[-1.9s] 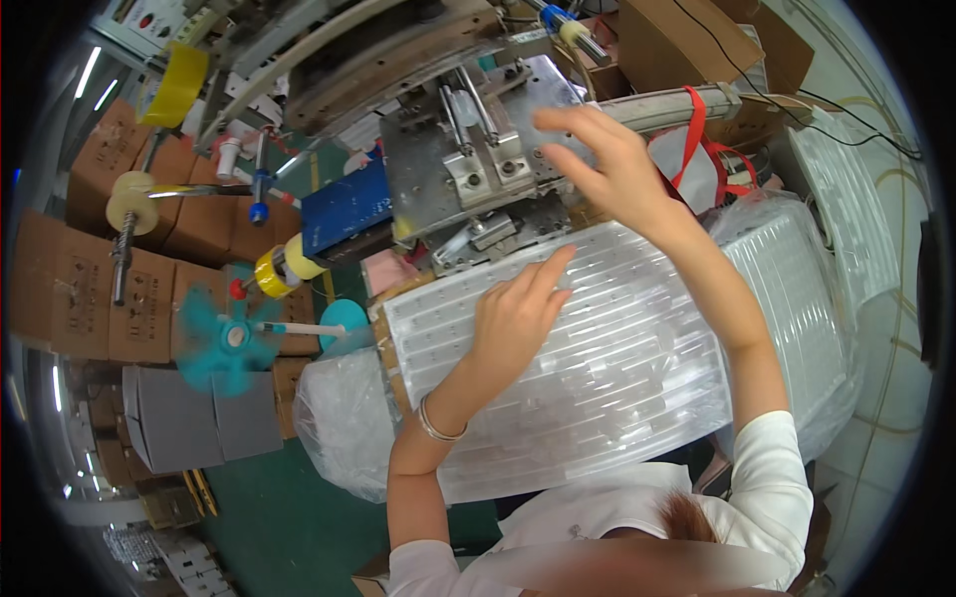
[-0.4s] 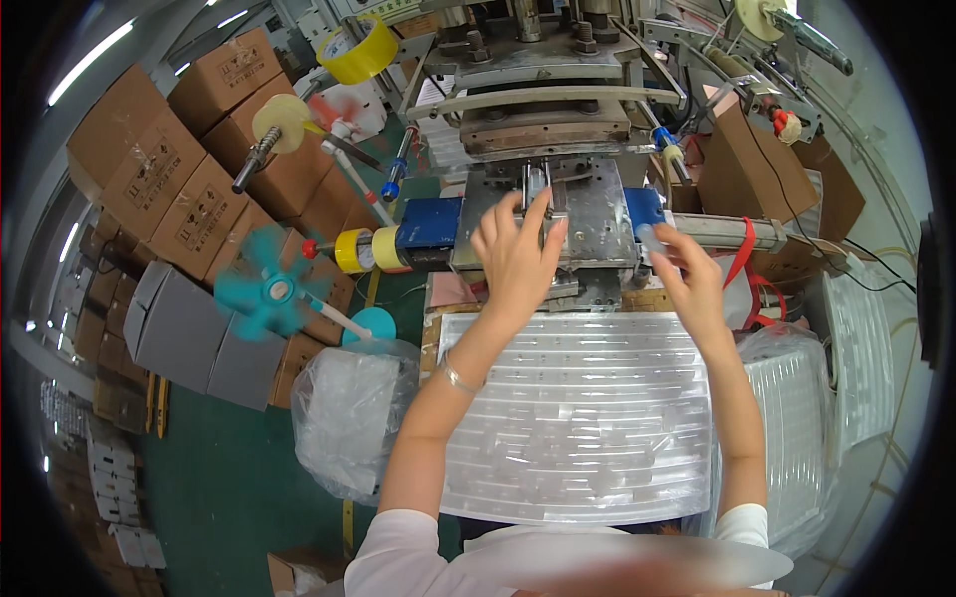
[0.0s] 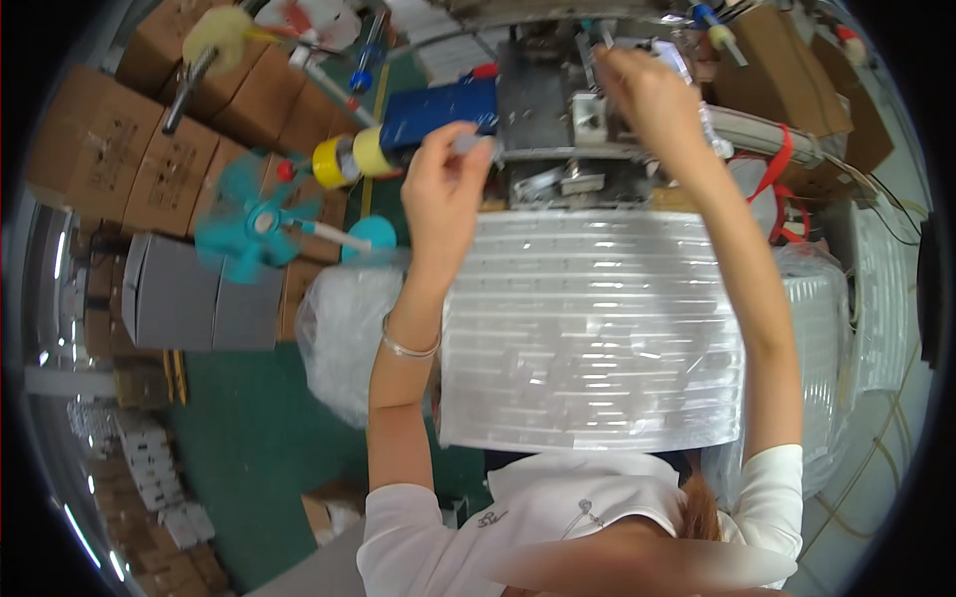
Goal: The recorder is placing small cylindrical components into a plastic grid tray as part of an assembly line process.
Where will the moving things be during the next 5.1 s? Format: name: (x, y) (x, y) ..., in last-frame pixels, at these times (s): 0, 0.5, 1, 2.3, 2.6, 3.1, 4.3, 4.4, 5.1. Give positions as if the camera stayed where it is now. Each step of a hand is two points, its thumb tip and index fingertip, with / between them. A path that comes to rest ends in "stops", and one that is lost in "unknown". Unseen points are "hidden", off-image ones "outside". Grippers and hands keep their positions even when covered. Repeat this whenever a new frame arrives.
small clear plastic tube: (602, 57) (604, 79) (604, 79) (469, 189) (419, 279) hidden hidden hidden hidden
small clear plastic tube: hidden hidden hidden (612, 60) (586, 67) (586, 67) (586, 67) (586, 67) (447, 228)
small clear plastic tube: hidden hidden hidden hidden hidden hidden (758, 231) (751, 225) (609, 58)
left hand: (482, 150)/(469, 133) (448, 319)/(450, 314) (505, 292)/(500, 290) (481, 191)/(473, 176) (442, 285)/(425, 268) (457, 319)/(457, 301) (506, 211)/(488, 177) (531, 187)/(512, 149) (471, 239)/(460, 215)
right hand: (602, 76)/(602, 57) (697, 142)/(704, 111) (617, 258)/(612, 234) (604, 88)/(604, 68) (614, 163)/(609, 139) (545, 317)/(525, 309) (754, 232)/(759, 223) (748, 227)/(751, 214) (611, 75)/(614, 48)

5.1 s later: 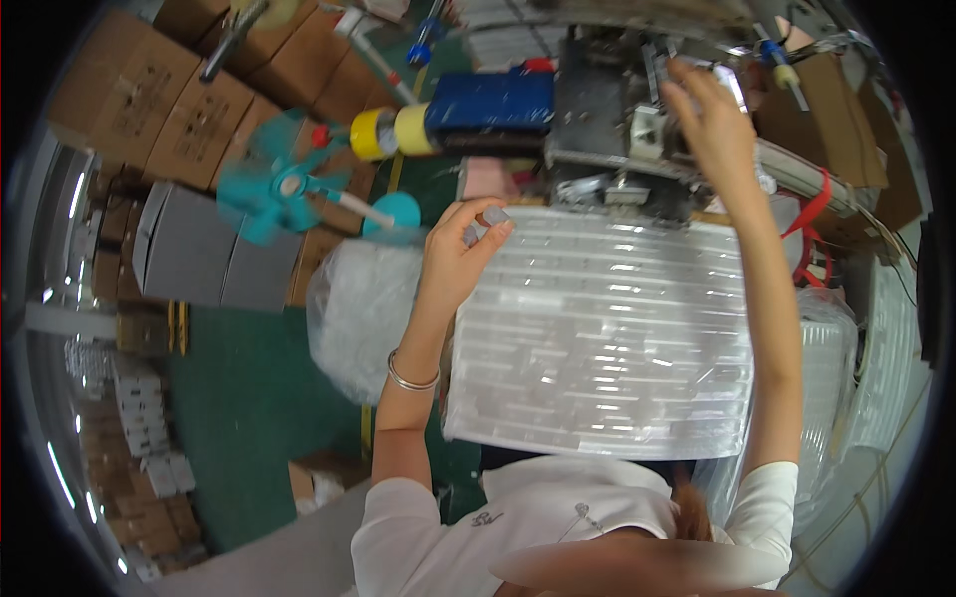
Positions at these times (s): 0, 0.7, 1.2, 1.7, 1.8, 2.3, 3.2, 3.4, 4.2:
small clear plastic tube: (666, 72) (655, 98) (655, 98) (619, 68) (607, 94) (430, 301) hidden hidden hidden
small clear plastic tube: hidden (570, 290) (737, 259) (727, 138) (700, 105) (648, 90) (648, 90) (648, 90) (599, 227)
small clear plastic tube: hidden hidden hidden hidden hidden hidden (660, 245) (697, 220) (660, 79)
left hand: (505, 233)/(497, 207) (528, 302)/(538, 285) (546, 308)/(567, 281) (633, 100)/(626, 75) (615, 114)/(606, 90) (419, 290)/(427, 288) (543, 313)/(550, 299) (560, 289)/(565, 269) (596, 243)/(598, 215)
right hand: (669, 90)/(674, 64) (587, 300)/(574, 288) (714, 262)/(712, 241) (698, 155)/(708, 127) (676, 125)/(682, 99) (704, 145)/(709, 116) (657, 265)/(659, 239) (700, 237)/(697, 218) (662, 99)/(664, 74)

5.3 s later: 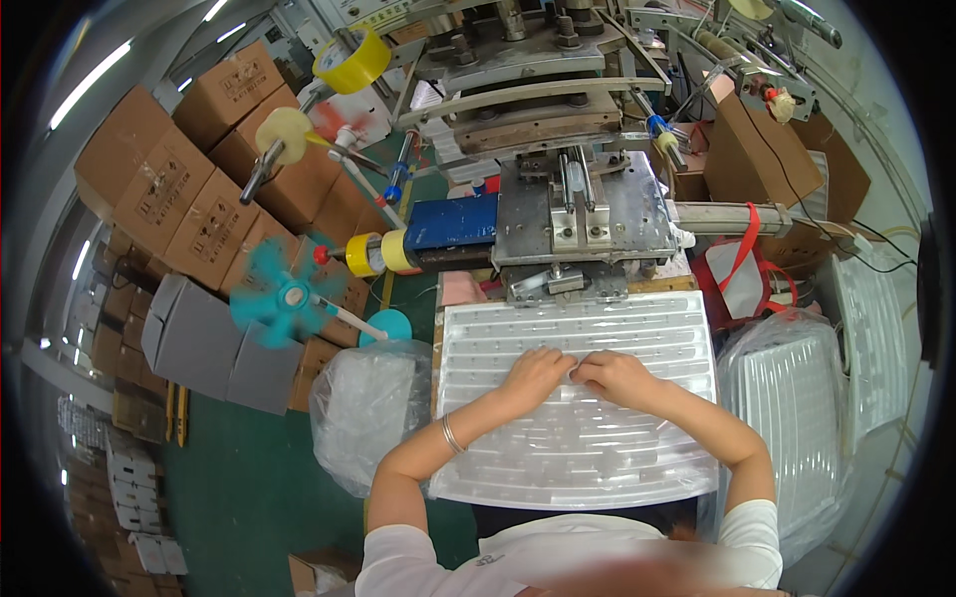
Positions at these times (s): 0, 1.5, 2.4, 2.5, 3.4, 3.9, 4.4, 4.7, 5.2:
small clear plastic tube: (575, 176) (535, 186) hidden hidden hidden hidden hidden hidden hidden
small clear plastic tube: (577, 372) (651, 286) (573, 184) (573, 184) (573, 184) (555, 197) (568, 331) hidden hidden
small clear plastic tube: hidden hidden hidden hidden (610, 304) (583, 190) (571, 179) stops
left hand: (559, 376)/(567, 365) (562, 203)/(545, 178) (445, 389)/(443, 382) (447, 391)/(445, 384) (503, 329)/(512, 306) (564, 226)/(556, 202) (576, 334)/(565, 314) (578, 380)/(585, 369) (573, 378)/(576, 360)
right hand: (590, 383)/(581, 376) (652, 303)/(656, 280) (604, 312)/(599, 295) (600, 358)/(589, 345) (612, 315)/(610, 297) (588, 210)/(591, 186) (620, 267)/(619, 245) (636, 380)/(620, 373) (635, 379)/(625, 370)

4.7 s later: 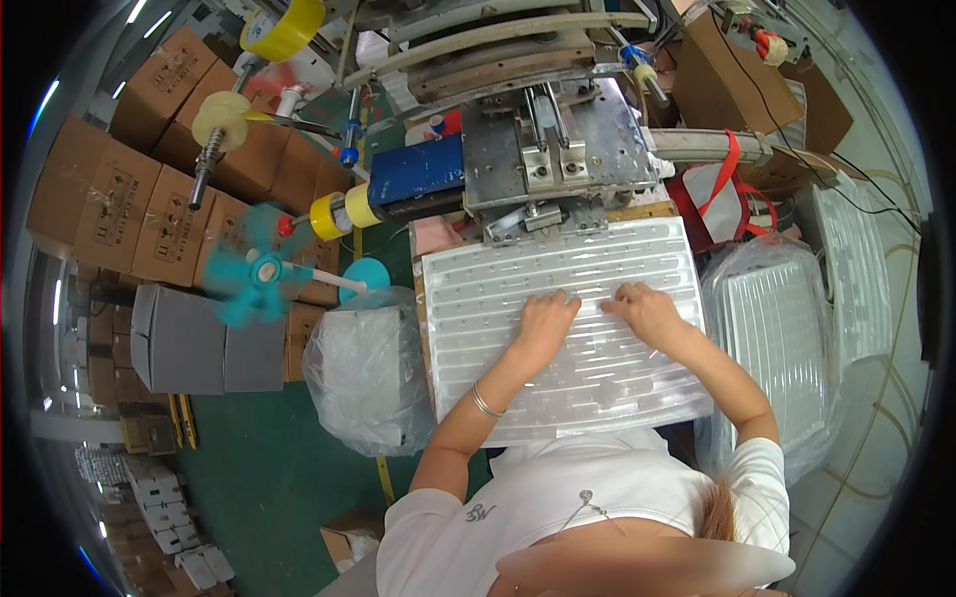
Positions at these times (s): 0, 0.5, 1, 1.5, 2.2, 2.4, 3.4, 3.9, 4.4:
small clear plastic tube: (544, 113) (544, 113) (544, 113) (544, 113) (501, 230) hidden hidden hidden hidden
small clear plastic tube: hidden (611, 305) (659, 268) (647, 198) (525, 117) (512, 128) (512, 128) (512, 128) (541, 212)
small clear plastic tube: hidden hidden hidden hidden hidden hidden (635, 285) (635, 205) (555, 114)
left hand: (567, 316)/(573, 305) (562, 316)/(563, 297) (575, 318)/(580, 302) (533, 252)/(526, 229) (519, 214)/(519, 199) (417, 451)/(463, 411) outside (532, 175)/(509, 148) (557, 214)/(541, 192)
right hand: (624, 313)/(608, 306) (623, 312)/(612, 303) (651, 273)/(650, 261) (644, 219)/(641, 192) (551, 130)/(548, 110) (578, 146)/(581, 110) (636, 296)/(629, 277) (643, 223)/(637, 199) (556, 129)/(555, 112)

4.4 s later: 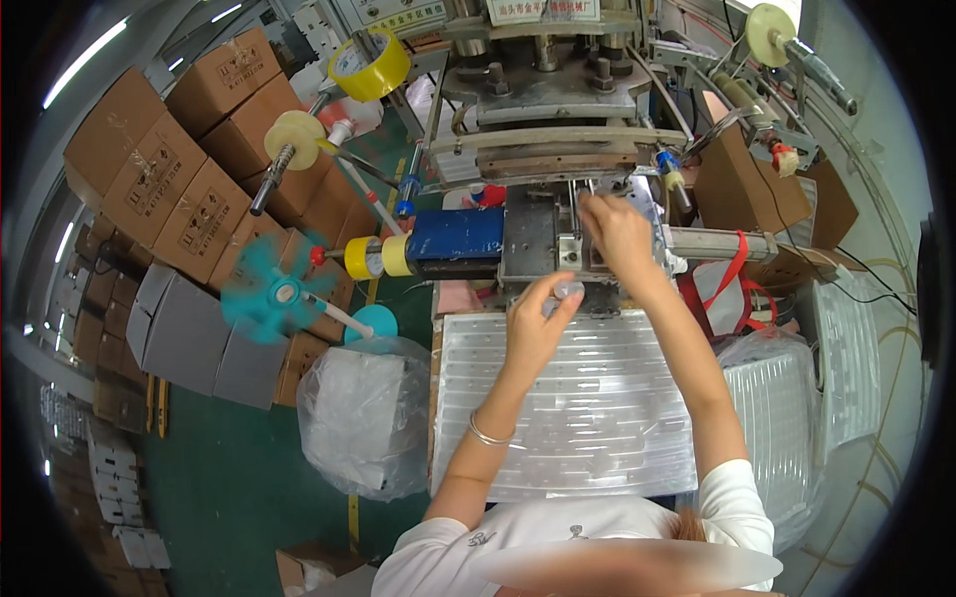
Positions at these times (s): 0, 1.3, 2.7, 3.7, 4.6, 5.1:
small clear plastic tube: (584, 203) (546, 223) (527, 317) hidden hidden hidden
small clear plastic tube: hidden (675, 327) (575, 208) (575, 208) (614, 337) hidden
small clear plastic tube: hidden hidden (672, 283) (671, 281) (590, 213) (590, 213)
left hand: (576, 295)/(564, 273) (628, 392)/(639, 385) (540, 319)/(530, 302) (575, 332)/(582, 319) (622, 343)/(617, 329) (648, 382)/(657, 368)
right hand: (584, 217)/(585, 202) (670, 337)/(676, 321) (670, 296)/(669, 280) (670, 287)/(669, 272) (597, 228)/(602, 197) (676, 384)/(677, 373)

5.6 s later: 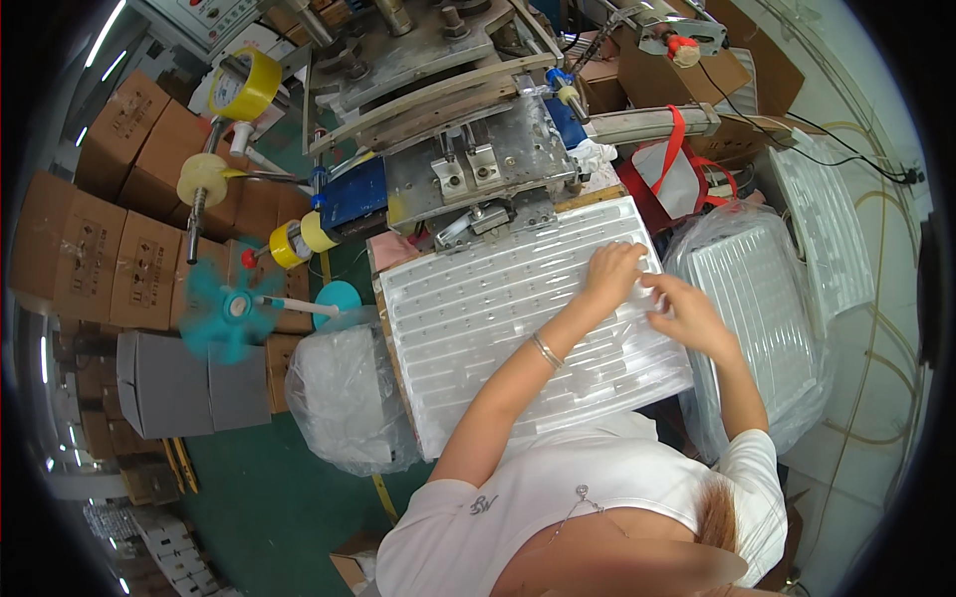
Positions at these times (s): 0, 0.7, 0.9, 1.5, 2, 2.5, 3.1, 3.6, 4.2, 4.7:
small clear plastic tube: (457, 143) (459, 121) (425, 175) hidden hidden hidden hidden hidden hidden hidden
small clear plastic tube: hidden (516, 146) (454, 125) (455, 137) (455, 137) (455, 137) (455, 137) (432, 183) hidden hidden
small clear plastic tube: hidden hidden hidden hidden hidden (490, 354) (501, 275) (488, 117) (479, 127) (479, 127)
left hand: (638, 273)/(638, 262) (481, 138)/(463, 116) (435, 186)/(419, 173) (409, 355)/(408, 353) (436, 350)/(429, 350) (403, 333)/(399, 319) (435, 239)/(423, 211) (459, 191)/(447, 167) (434, 356)/(430, 333) (529, 399)/(516, 371)
right hand: (652, 312)/(648, 288) (541, 160)/(535, 135) (487, 133)/(479, 114) (521, 138)/(520, 110) (516, 325)/(498, 312) (498, 357)/(492, 354) (499, 287)/(490, 266) (498, 123)/(496, 106) (501, 378)/(477, 350) (557, 393)/(539, 361)

